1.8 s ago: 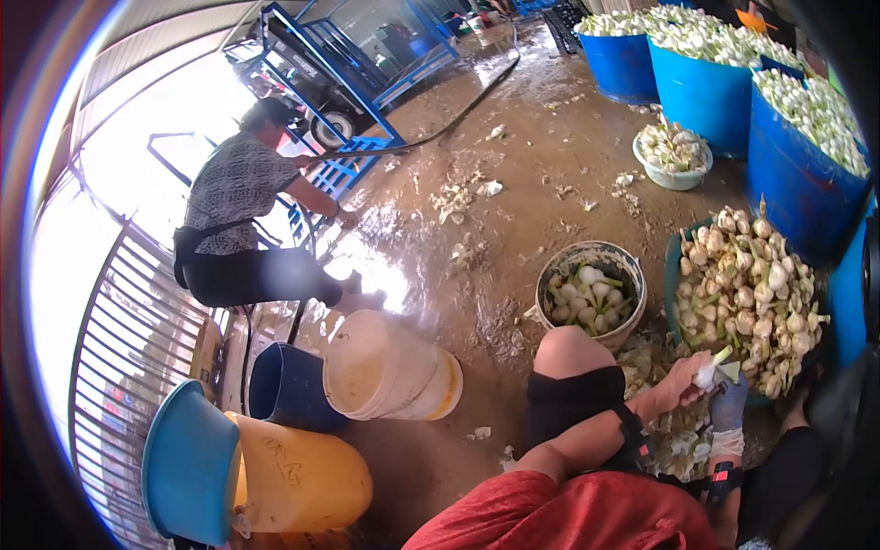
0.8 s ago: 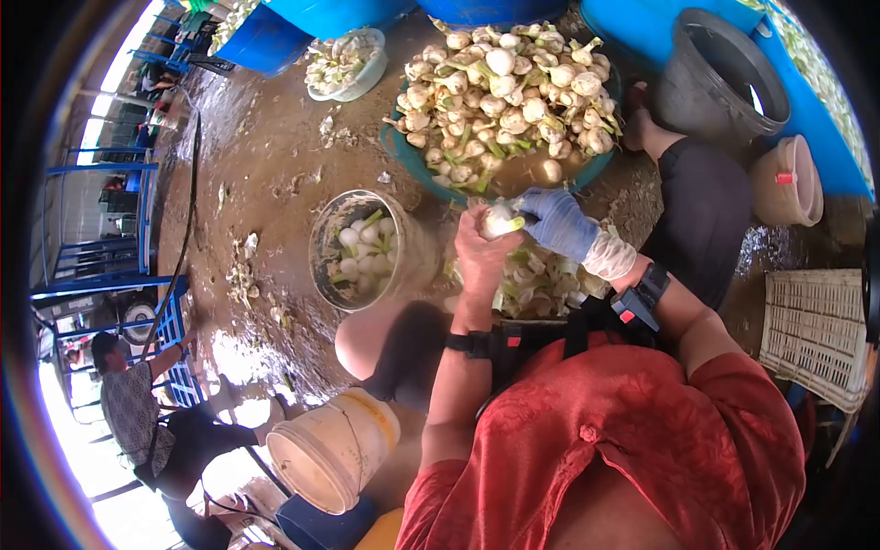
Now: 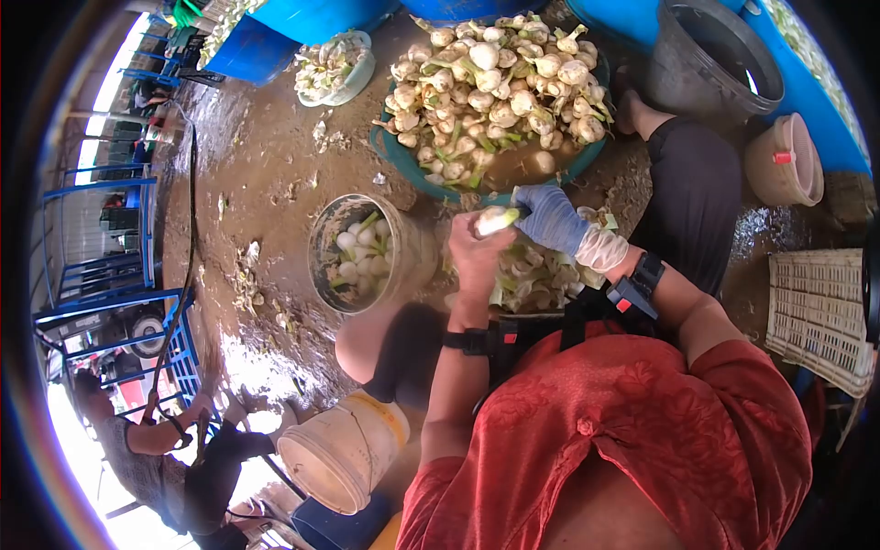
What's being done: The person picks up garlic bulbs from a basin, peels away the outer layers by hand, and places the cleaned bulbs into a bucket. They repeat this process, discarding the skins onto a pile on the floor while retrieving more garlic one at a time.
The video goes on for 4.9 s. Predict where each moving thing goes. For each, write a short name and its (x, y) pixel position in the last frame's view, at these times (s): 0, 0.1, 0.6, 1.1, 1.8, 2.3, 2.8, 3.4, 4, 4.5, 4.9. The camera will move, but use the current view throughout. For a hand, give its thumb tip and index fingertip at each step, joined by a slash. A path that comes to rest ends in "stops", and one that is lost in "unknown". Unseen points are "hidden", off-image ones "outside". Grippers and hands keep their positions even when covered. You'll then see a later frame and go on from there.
white garlic bulb with short green stem: (494, 221) (493, 221) (503, 221) (506, 222) (470, 231) (475, 224) outside hidden hidden hidden hidden
garlic bulb with long green stem: hidden hidden hidden hidden hidden hidden hidden hidden (488, 158) (498, 196) (492, 205)
small peeling knife: (518, 206) (519, 201) (538, 185) (523, 190) (535, 237) hidden hidden hidden hidden hidden hidden
left hand: (508, 228)/(485, 214) (506, 226)/(490, 211) (509, 233)/(495, 202) (504, 233)/(503, 204) (439, 220)/(465, 213) (488, 223)/(477, 215) (515, 207)/(508, 192) (524, 214)/(522, 207) (476, 194)/(474, 191) (522, 207)/(485, 186) (509, 213)/(488, 193)
right hand: (515, 215)/(519, 208) (515, 210)/(518, 205) (531, 179)/(532, 181) (517, 198)/(517, 195) (536, 240)/(541, 231) (510, 219)/(505, 213) outside (494, 157)/(479, 143) (491, 138)/(487, 137) (491, 176)/(500, 182) (506, 177)/(503, 188)

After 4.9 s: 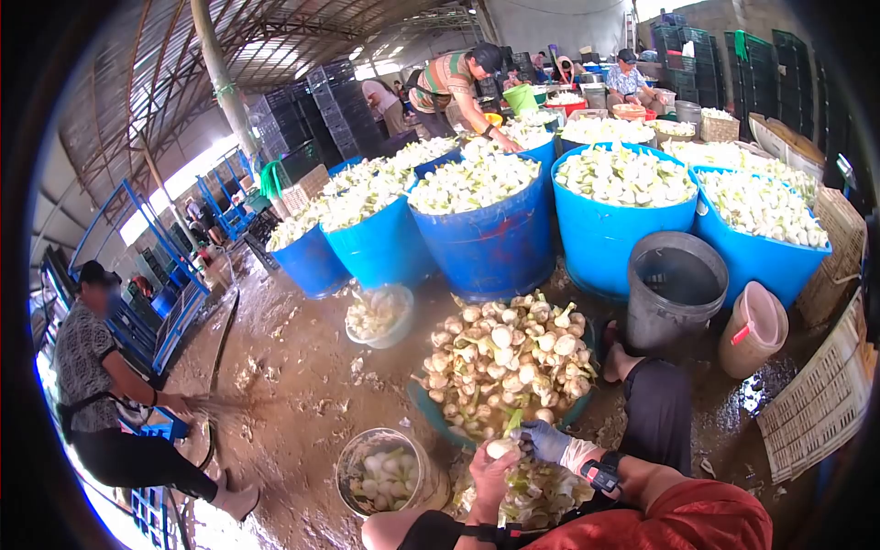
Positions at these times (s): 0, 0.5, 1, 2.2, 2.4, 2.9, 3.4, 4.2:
garlic bulb with long green stem: (502, 447) (505, 449) (494, 447) (506, 444) (497, 450) (458, 451) (512, 461) hidden
left hand: (514, 451)/(499, 439) (497, 451)/(504, 441) (486, 446)/(493, 442) (496, 450)/(493, 434) (487, 443)/(495, 438) (434, 447)/(454, 433) (518, 454)/(515, 456) (521, 441)/(525, 441)
right hand: (513, 428)/(510, 436) (524, 451)/(514, 442) (513, 446)/(510, 434) (532, 418)/(531, 411) (537, 429)/(533, 418) (549, 445)/(544, 439) (540, 458)/(524, 430) (523, 372)/(533, 370)

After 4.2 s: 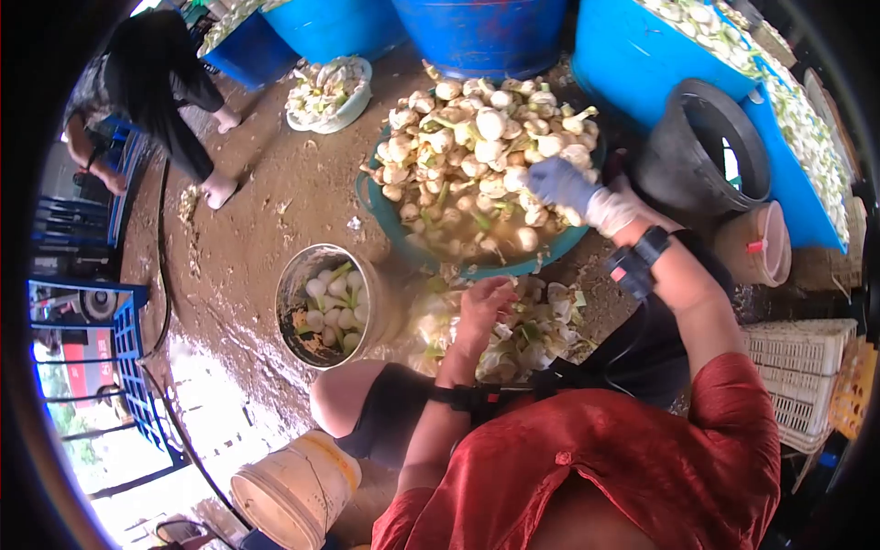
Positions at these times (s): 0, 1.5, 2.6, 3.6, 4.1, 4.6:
garlic bulb with green stem: hidden (488, 276) (485, 278) (475, 303) (415, 300) hidden
left hand: (506, 285)/(509, 282) (501, 285)/(474, 274) (486, 289)/(485, 281) (461, 298)/(472, 283) (385, 303)/(404, 283) (392, 291)/(411, 280)
right hand: (521, 184)/(534, 183) (518, 255)/(512, 259) (505, 275)/(502, 265) (532, 273)/(535, 258) (526, 323)/(524, 310) (454, 241)/(458, 224)

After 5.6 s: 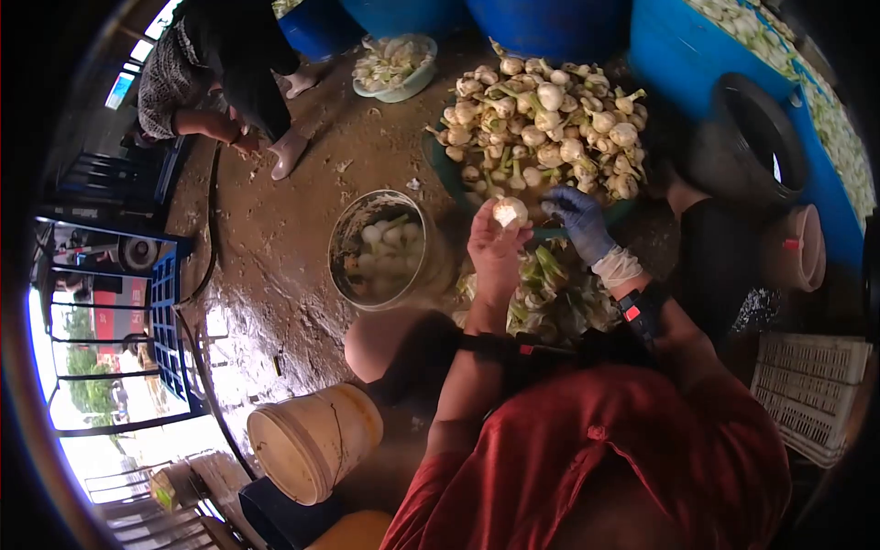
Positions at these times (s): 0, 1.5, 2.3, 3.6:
small garlic bulb with pale stem: (510, 213) (547, 239) (534, 246) (537, 243)
left hand: (514, 221)/(498, 198) (551, 249)/(521, 207) (519, 237)/(520, 235) (545, 261)/(540, 228)
right hand: (544, 210)/(544, 202) (557, 219)/(552, 216) (591, 197)/(588, 189) (583, 216)/(583, 221)

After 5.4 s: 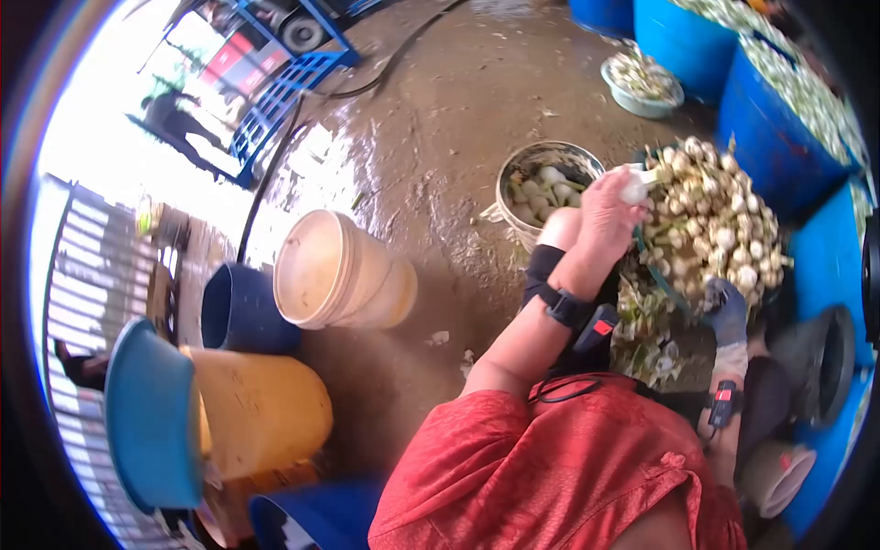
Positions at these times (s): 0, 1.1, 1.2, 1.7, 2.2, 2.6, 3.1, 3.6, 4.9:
garlic bulb with green stem: hidden hidden hidden hidden (676, 229) (680, 238) (681, 239) (682, 242) (687, 248)
small peeling knife: hidden hidden hidden hidden (691, 231) (702, 245) (695, 251) (692, 261) (699, 258)
left hand: (620, 175)/(631, 174) (329, 243)/(315, 240) (371, 221)/(365, 215) (666, 197)/(669, 198) (671, 218)/(664, 215) (682, 255)/(681, 225) (686, 243)/(683, 231) (680, 225)/(684, 236) (686, 263)/(688, 235)
right hand: (723, 282)/(716, 279) (726, 264)/(721, 269) (721, 265)/(715, 270) (669, 242)/(667, 229) (688, 225)/(685, 223) (703, 235)/(687, 243) (697, 243)/(691, 244) (693, 246)/(691, 241) (697, 260)/(703, 246)

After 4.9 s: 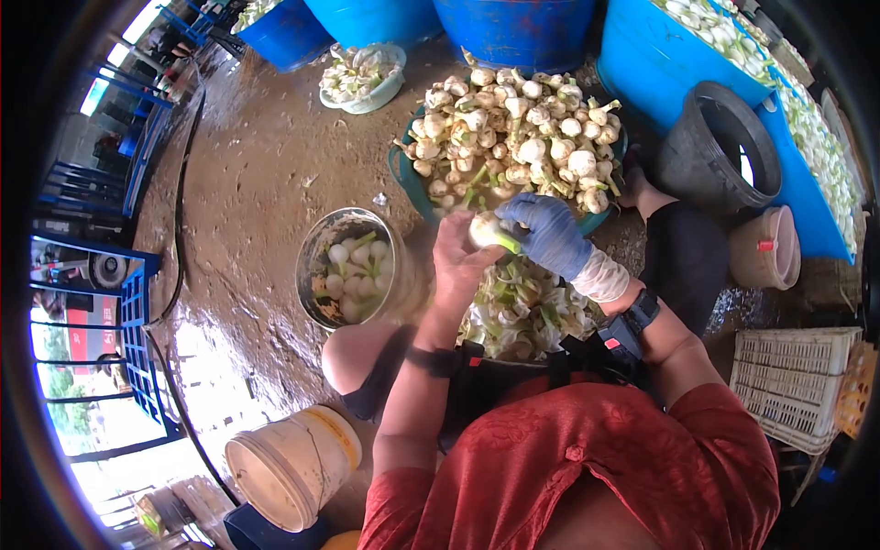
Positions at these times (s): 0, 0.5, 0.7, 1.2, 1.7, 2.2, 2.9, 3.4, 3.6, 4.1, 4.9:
garlic bulb with green stem: (487, 230) (478, 234) (464, 239) (455, 245) (504, 235) (524, 192) (487, 228) (595, 51) hidden hidden hidden
small peeling knife: (509, 225) hidden hidden hidden hidden (551, 224) (520, 251) hidden hidden hidden hidden
left hand: (499, 244)/(478, 213) (480, 234)/(480, 213) (451, 226)/(461, 209) (439, 224)/(458, 222) (482, 237)/(495, 253) (520, 273)/(516, 280) (521, 290)/(509, 289) (527, 289)/(516, 279) (528, 288)/(516, 276) (525, 278)/(514, 272) (483, 232)/(465, 219)
right hand: (508, 229)/(502, 211) (507, 214)/(504, 214) (509, 220)/(512, 218) (510, 228)/(507, 214) (522, 258)/(519, 246) (543, 215)/(538, 223) (507, 250)/(513, 254) (606, 82)/(598, 76) (636, 33)/(626, 35) (511, 180)/(511, 169) (486, 188)/(480, 175)

